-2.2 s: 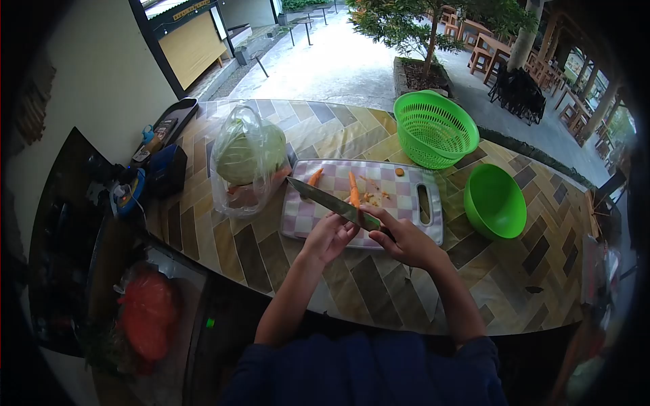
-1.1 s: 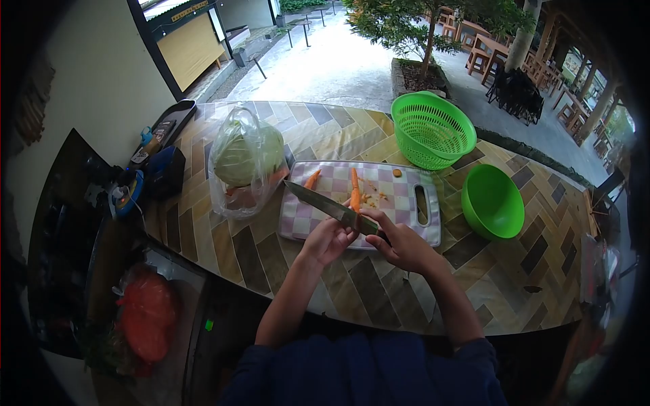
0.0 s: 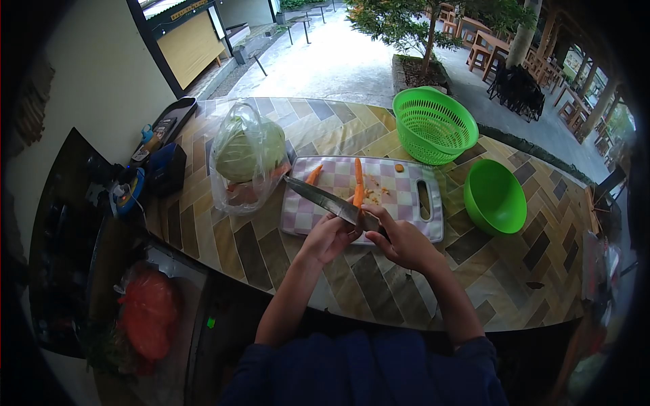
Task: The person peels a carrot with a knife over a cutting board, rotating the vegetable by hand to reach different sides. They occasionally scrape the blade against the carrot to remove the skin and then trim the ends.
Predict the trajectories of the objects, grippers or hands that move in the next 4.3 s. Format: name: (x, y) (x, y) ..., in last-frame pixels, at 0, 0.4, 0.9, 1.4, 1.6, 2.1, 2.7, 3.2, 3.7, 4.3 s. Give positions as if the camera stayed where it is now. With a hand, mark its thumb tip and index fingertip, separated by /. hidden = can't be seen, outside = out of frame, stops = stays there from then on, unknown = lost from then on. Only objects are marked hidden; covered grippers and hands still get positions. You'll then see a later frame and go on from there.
large kitchen knife: (338, 206) (339, 207) (342, 204) (340, 209) (341, 208) (343, 204) (347, 193) (342, 205) (339, 207) (340, 210)
left hand: (348, 217)/(355, 197) (350, 215)/(357, 195) (348, 215)/(357, 211) (347, 214)/(354, 197) (348, 215)/(357, 203) (350, 217)/(358, 213) (349, 211)/(359, 202) (349, 210)/(354, 193) stops

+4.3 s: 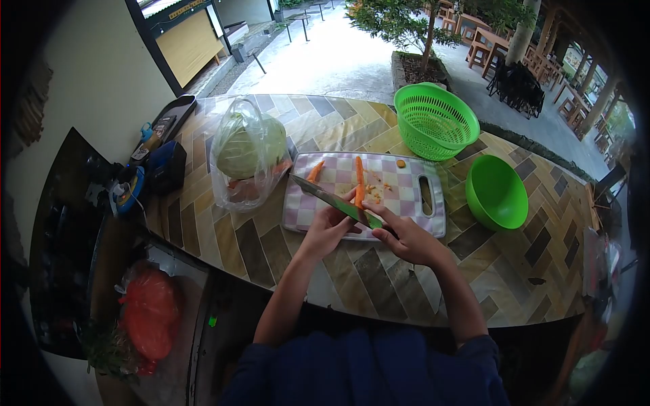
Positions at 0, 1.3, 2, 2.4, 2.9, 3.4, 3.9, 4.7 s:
large kitchen knife: (343, 206) (349, 200) (351, 205) (350, 204) (350, 201) (349, 200) (350, 197) (355, 196)
left hand: (355, 215)/(356, 191) (356, 212)/(361, 197) (357, 212)/(358, 194) (357, 213)/(359, 194) (360, 215)/(361, 194) (361, 215)/(367, 207) (365, 217)/(372, 206) (365, 214)/(370, 202)

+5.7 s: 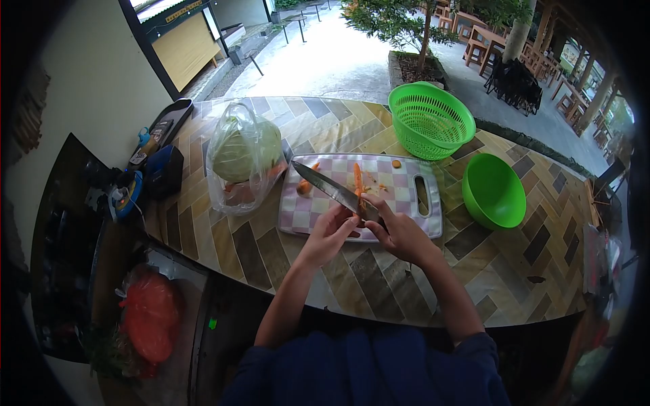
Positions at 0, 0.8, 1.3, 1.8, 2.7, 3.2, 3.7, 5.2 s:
large kitchen knife: (343, 196) (346, 197) (344, 191) (351, 178) (361, 174) (334, 202) (336, 204) (339, 197)
long orange carrot: (359, 193) (362, 195) (361, 194) (359, 196) (344, 190) (347, 188) (348, 188) (354, 190)
left hand: (356, 218)/(361, 206) (360, 221)/(366, 206) (360, 224)/(363, 206) (356, 221)/(358, 200) (336, 209)/(349, 193) (340, 214)/(344, 191) (345, 213)/(344, 190) (353, 217)/(360, 201)
right hand: (370, 226)/(368, 195) (373, 226)/(371, 196) (369, 221)/(370, 193) (372, 211)/(374, 186) (376, 201)/(381, 175) (366, 227)/(357, 197) (367, 228)/(358, 202) (365, 224)/(365, 197)

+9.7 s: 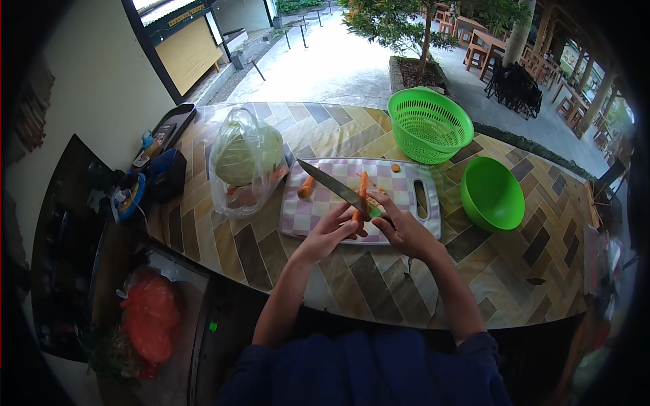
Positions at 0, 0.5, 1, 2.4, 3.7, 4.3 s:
large kitchen knife: (347, 194) (347, 195) (368, 175) (344, 209) stops
left hand: (354, 222)/(358, 199) (349, 214)/(358, 200) (352, 220)/(354, 194) (355, 224)/(360, 205) (348, 210)/(357, 205) (350, 211)/(354, 196)
right hand: (375, 221)/(372, 192) (375, 222)/(372, 194) (389, 208)/(387, 186) (375, 232)/(368, 209) (371, 230)/(370, 205) (373, 231)/(369, 202)

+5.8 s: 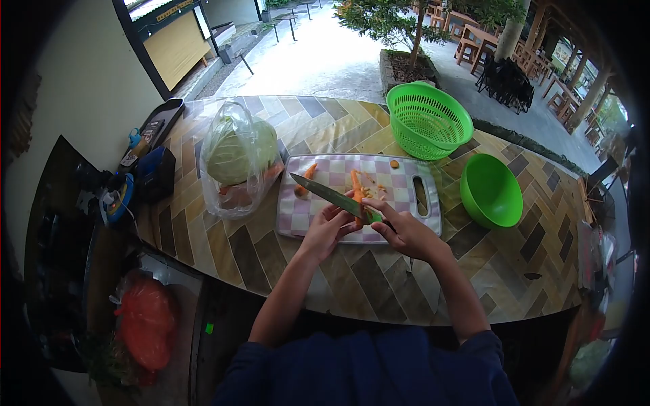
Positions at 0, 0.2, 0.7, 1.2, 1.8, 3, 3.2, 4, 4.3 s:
left hand: (350, 209)/(354, 194) (350, 210)/(353, 195) (349, 211)/(352, 195) (349, 210)/(354, 200) (349, 212)/(353, 196) (353, 215)/(361, 212) (353, 215)/(362, 213) (356, 216)/(366, 214) (356, 216)/(366, 208)

